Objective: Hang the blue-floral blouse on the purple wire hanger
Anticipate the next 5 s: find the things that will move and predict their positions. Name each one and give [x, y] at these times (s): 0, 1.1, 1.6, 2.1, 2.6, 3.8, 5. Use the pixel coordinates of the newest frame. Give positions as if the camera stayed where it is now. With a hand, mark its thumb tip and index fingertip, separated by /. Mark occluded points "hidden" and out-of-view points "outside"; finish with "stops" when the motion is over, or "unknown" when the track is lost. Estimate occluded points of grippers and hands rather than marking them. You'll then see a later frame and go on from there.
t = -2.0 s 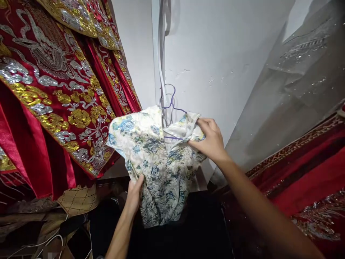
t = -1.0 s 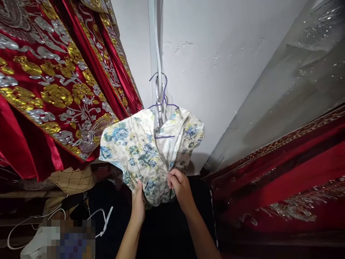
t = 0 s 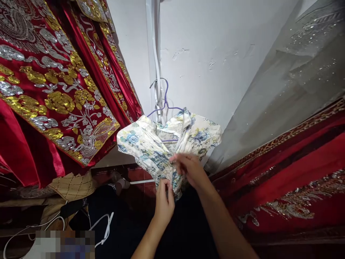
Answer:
blue-floral blouse: [169, 151] [159, 148] [167, 155] [169, 194] [156, 174] [171, 165] [169, 157]
left hand: [171, 186]/[172, 187] [116, 122]/[118, 123] [137, 163]/[137, 162] [168, 177]/[173, 179] [143, 181]/[142, 190] [132, 122]/[143, 115] [135, 120]/[134, 124]
right hand: [173, 153]/[170, 161] [167, 153]/[166, 161] [174, 178]/[172, 188] [171, 160]/[156, 172] [164, 138]/[161, 134] [203, 148]/[213, 130] [224, 122]/[206, 125]

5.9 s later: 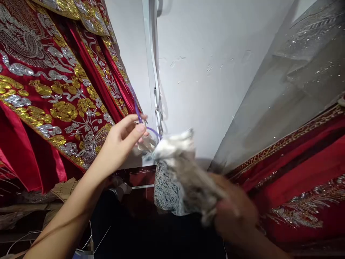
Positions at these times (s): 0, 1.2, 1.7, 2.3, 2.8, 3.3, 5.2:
blue-floral blouse: [178, 176] [148, 159] [146, 165] [147, 163] [160, 154] [155, 153] [161, 199]
purple wire hanger: [141, 121] [157, 115] [153, 124] stops
left hand: [144, 126]/[145, 122] [118, 170]/[124, 161] [145, 184]/[140, 174] [142, 187]/[132, 178] [161, 191]/[162, 195] [156, 165]/[156, 157] [149, 173]/[155, 164]

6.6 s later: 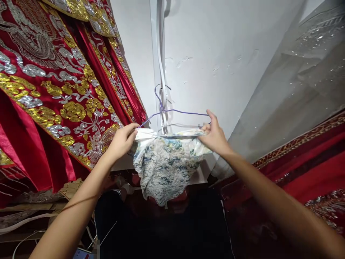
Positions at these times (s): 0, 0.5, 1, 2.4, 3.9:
blue-floral blouse: [166, 162] [183, 155] [173, 161] [157, 158] [175, 152]
purple wire hanger: [167, 121] [165, 116] [163, 119] [175, 112] [170, 125]
left hand: [139, 133]/[142, 129] [134, 127]/[137, 125] [127, 139]/[130, 137] [134, 166]/[139, 161] [171, 184]/[172, 187]
right hand: [197, 136]/[206, 112] [210, 119]/[208, 116] [220, 122]/[204, 128] [190, 136]/[199, 113] [171, 169]/[168, 178]

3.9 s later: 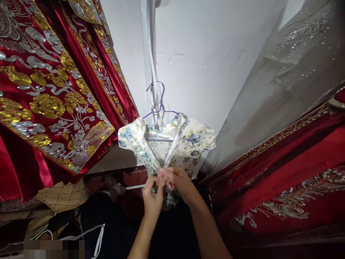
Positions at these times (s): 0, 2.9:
blue-floral blouse: [166, 150] [166, 202]
right hand: [162, 167]/[159, 176] [168, 179]/[166, 183]

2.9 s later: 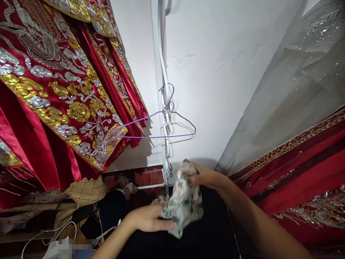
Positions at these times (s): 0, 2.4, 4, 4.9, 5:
blue-floral blouse: [182, 200] [216, 162] [153, 151] [154, 162] [154, 163]
purple wire hanger: [163, 123] [193, 105] [163, 105] [170, 117] [170, 117]
right hand: [183, 177]/[180, 182] [231, 97]/[222, 123] [190, 117]/[186, 96] [171, 171]/[174, 182] [171, 173]/[175, 185]

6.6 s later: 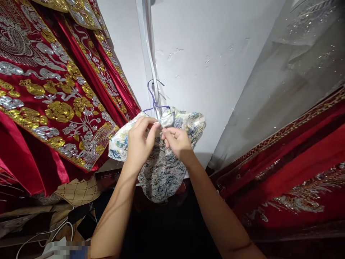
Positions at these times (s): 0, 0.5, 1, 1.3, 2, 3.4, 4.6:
blue-floral blouse: [161, 157] [165, 155] [175, 183] [164, 201] [156, 163] [167, 156] [143, 156]
purple wire hanger: [155, 114] [155, 114] [155, 114] [155, 114] [155, 114] [158, 114] [164, 106]
left hand: [157, 123]/[158, 123] [126, 165]/[128, 167] [188, 205]/[192, 199] [153, 177]/[157, 162] [131, 175]/[123, 175] [114, 122]/[121, 125] unknown
right hand: [162, 132]/[162, 142] [167, 170]/[169, 182] [167, 175]/[160, 177] [153, 185]/[147, 180] [177, 136]/[172, 135] unknown

